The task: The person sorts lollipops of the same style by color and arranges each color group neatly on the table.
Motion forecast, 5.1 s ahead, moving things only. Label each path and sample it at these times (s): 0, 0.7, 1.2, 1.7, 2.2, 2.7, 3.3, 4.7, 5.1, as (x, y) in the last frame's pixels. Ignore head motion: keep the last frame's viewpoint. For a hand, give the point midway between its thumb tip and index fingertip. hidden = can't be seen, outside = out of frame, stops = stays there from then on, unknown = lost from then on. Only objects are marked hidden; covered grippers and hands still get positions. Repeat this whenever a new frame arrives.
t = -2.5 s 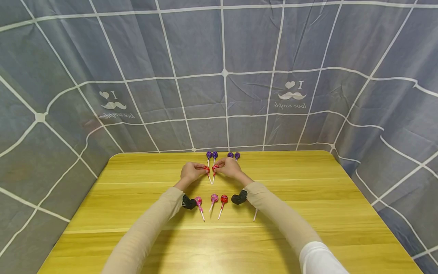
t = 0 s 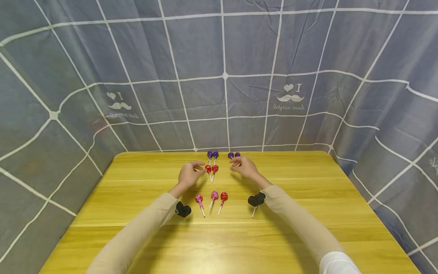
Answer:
red lollipop: (222, 201) (222, 201) (222, 201) (222, 201) (223, 202) (225, 202) (225, 200) (229, 175) (232, 173)
red lollipop: (255, 210) (255, 210) (255, 210) (255, 210) (257, 204) (256, 204) (254, 201) (242, 175) (240, 172)
left hand: (203, 167) (217, 180) (221, 187) (222, 193) (222, 194) (223, 196) (223, 196) (226, 169) (229, 168)
right hand: (228, 165) (242, 173) (247, 185) (251, 193) (254, 198) (254, 199) (253, 197) (240, 172) (239, 169)

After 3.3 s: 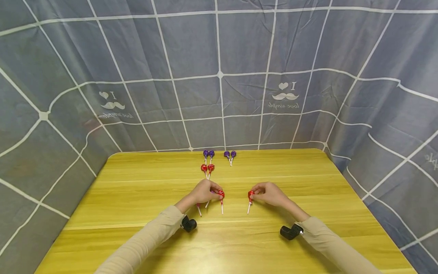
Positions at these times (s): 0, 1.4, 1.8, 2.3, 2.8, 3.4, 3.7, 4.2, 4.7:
red lollipop: (222, 199) (225, 174) (228, 172) stops
red lollipop: (250, 199) (238, 174) (236, 171) stops
left hand: (220, 195) (222, 168) (225, 167) (228, 168) (228, 168) (228, 167) (225, 165) (220, 167) (211, 174)
right hand: (249, 196) (236, 170) (235, 168) (235, 167) (234, 168) (234, 167) (236, 166) (237, 168) (232, 177)

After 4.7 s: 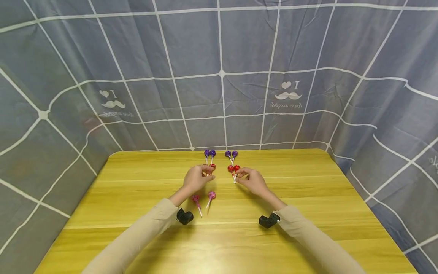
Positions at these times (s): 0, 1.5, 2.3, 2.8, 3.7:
pink lollipop: (197, 203) (196, 203) (199, 196) (205, 190) (206, 190)
pink lollipop: (211, 199) (209, 199) (213, 195) (213, 190) (212, 190)
left hand: (212, 174) (194, 197) (197, 190) (204, 184) (204, 185)
right hand: (233, 177) (208, 193) (211, 188) stops

